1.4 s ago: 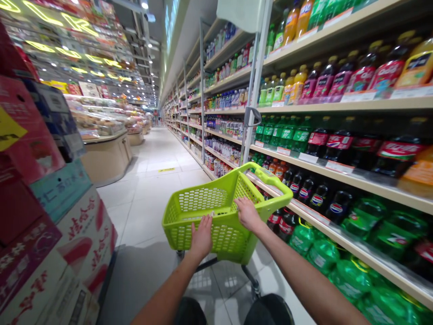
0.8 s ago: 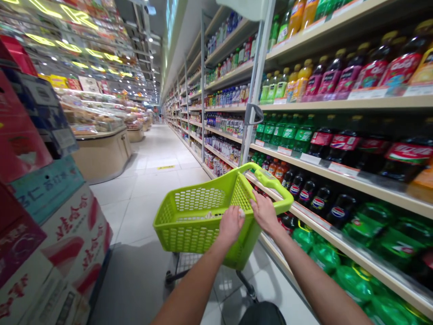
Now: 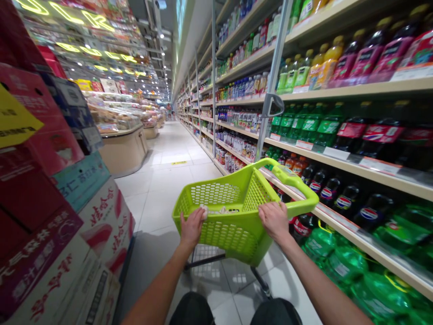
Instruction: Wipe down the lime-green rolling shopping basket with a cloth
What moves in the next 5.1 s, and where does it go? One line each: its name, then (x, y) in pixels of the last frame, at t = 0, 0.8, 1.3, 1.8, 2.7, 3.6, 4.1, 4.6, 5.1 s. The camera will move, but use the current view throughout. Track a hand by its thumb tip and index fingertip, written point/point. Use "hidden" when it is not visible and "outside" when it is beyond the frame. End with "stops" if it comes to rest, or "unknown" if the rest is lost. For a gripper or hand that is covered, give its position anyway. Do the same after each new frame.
small patterned white cloth: (204, 213) (211, 213) (227, 210) (251, 207) (264, 205) (227, 210) (205, 211) (185, 214) (194, 212)
left hand: (206, 217)/(209, 210) (204, 223)/(209, 213) (223, 221)/(226, 211) (247, 218)/(250, 208) (260, 217)/(263, 206) (226, 221)/(229, 211) (206, 222)/(209, 213) (187, 224)/(190, 214) (196, 223)/(199, 213)
right hand: (259, 207)/(258, 209) (263, 210)/(263, 212) (263, 211)/(260, 207) (277, 209)/(275, 199) (280, 210)/(277, 202) (262, 212)/(259, 205) (251, 216)/(248, 210) (244, 219)/(241, 212) (245, 218)/(241, 211)

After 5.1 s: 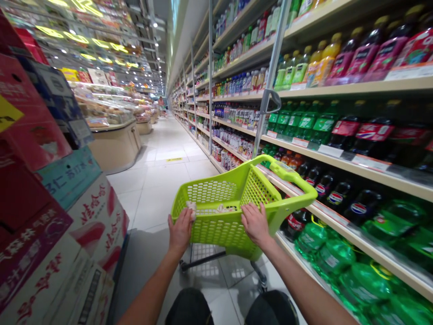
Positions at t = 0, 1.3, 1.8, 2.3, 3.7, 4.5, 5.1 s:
small patterned white cloth: (191, 209) (264, 198) (275, 194) (286, 196) (228, 208) (186, 215) (200, 213)
left hand: (192, 220)/(195, 210) (261, 210)/(264, 201) (274, 206)/(276, 197) (286, 207)/(287, 199) (223, 218)/(227, 210) (183, 224)/(186, 215) (194, 222)/(197, 214)
right hand: (242, 214)/(238, 207) (286, 199)/(286, 187) (289, 199)/(288, 188) (295, 202)/(294, 187) (240, 213)/(238, 205) (244, 211)/(242, 205) (243, 211)/(242, 204)

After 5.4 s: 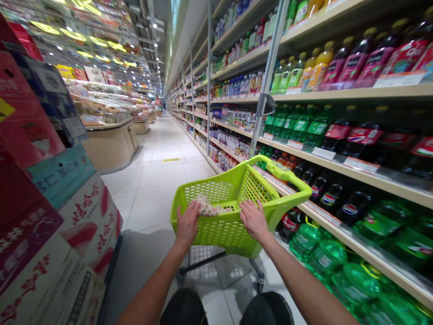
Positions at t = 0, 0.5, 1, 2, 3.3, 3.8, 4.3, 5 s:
small patterned white cloth: (204, 207) (203, 210) (207, 209) (225, 209) (192, 210) (210, 214) (206, 221) (218, 236)
left hand: (195, 214)/(199, 204) (201, 219)/(203, 210) (205, 219)/(209, 210) (218, 219)/(222, 210) (184, 224)/(192, 214) (200, 230)/(209, 223) (204, 237)/(211, 226) (219, 248)/(214, 231)
right hand: (241, 211)/(238, 205) (241, 210)/(238, 205) (254, 206)/(251, 200) (253, 209)/(248, 202) (252, 208)/(249, 202) (253, 208)/(249, 202) (251, 208)/(247, 202) (215, 238)/(213, 236)

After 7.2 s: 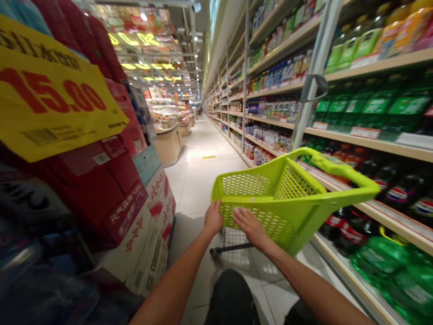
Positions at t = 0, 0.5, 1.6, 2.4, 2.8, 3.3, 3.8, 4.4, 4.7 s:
lime-green rolling shopping basket: (277, 203) (275, 199) (277, 200) (275, 199) (277, 201) (283, 204) (287, 207) (284, 211) (286, 212)
small patterned white cloth: (237, 212) (256, 198) (292, 228) (337, 215) (292, 220) (278, 215) (243, 211) (226, 226) (229, 199)
left hand: (220, 214)/(223, 201) (232, 216)/(237, 200) (296, 229)/(293, 231) (261, 222)/(261, 202) (262, 224)/(264, 203) (243, 223)/(244, 203) (223, 224)/(227, 207) (218, 219)/(213, 203) (223, 219)/(222, 204)
right hand: (243, 224)/(234, 219) (260, 220)/(251, 213) (294, 237)/(291, 222) (342, 236)/(333, 220) (298, 233)/(285, 220) (280, 229)/(267, 220) (246, 227)/(237, 221) (227, 235)/(219, 235) (232, 214)/(223, 210)

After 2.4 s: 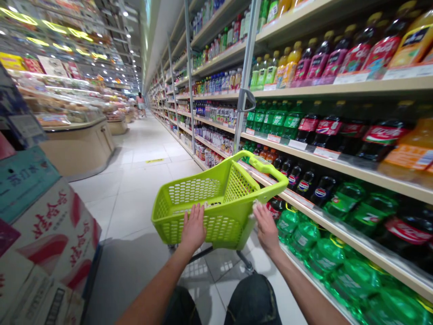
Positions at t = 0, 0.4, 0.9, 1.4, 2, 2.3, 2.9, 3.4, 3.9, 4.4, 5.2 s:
lime-green rolling shopping basket: (212, 202) (215, 203) (220, 205) (223, 207) (221, 211) (222, 211) (225, 213) (224, 217) (224, 222) (221, 210) (211, 208)
small patterned white cloth: (256, 205) (227, 217) (215, 217) (180, 222) (163, 244) (165, 212) (218, 211) (245, 202) (247, 201) (212, 209) (206, 218)
left hand: (201, 227)/(202, 207) (203, 229)/(204, 207) (183, 234)/(184, 212) (159, 244)/(165, 221) (153, 240)/(146, 221) (158, 238)/(158, 219) (177, 241)/(179, 222) (177, 249)/(178, 225) (181, 264)/(180, 234) (184, 257)/(184, 229) (181, 245)/(187, 231)
right hand: (260, 221)/(253, 210) (233, 228)/(222, 220) (218, 230)/(205, 224) (184, 239)/(173, 235) (165, 255)/(154, 258) (168, 229)/(157, 227) (222, 221)/(212, 216) (247, 220)/(236, 207) (253, 213)/(242, 204) (218, 221)/(206, 213) (213, 234)/(201, 224)

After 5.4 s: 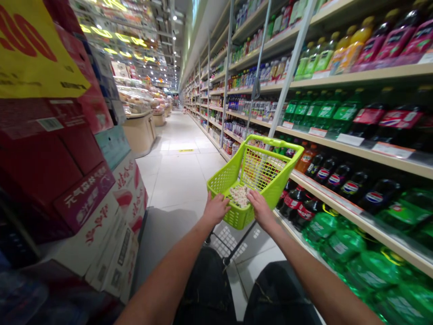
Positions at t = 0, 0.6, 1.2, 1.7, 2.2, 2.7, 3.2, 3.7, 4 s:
small patterned white cloth: (249, 191) (265, 196) (257, 198) (228, 209) (252, 225) (256, 214) (266, 202) (260, 198) (242, 197)
left hand: (230, 206)/(230, 203) (225, 206)/(233, 195) (229, 206)/(236, 194) (211, 207)/(218, 190) (231, 207)/(238, 195) (228, 208)/(237, 197) (229, 209)/(237, 197) (226, 213)/(233, 200) (225, 214)/(232, 201)
right hand: (255, 205)/(246, 196) (267, 212)/(262, 196) (261, 223)/(254, 209) (230, 220)/(222, 213) (254, 228)/(244, 219) (263, 226)/(253, 216) (274, 220)/(266, 206) (263, 210)/(253, 199) (250, 211)/(239, 199)

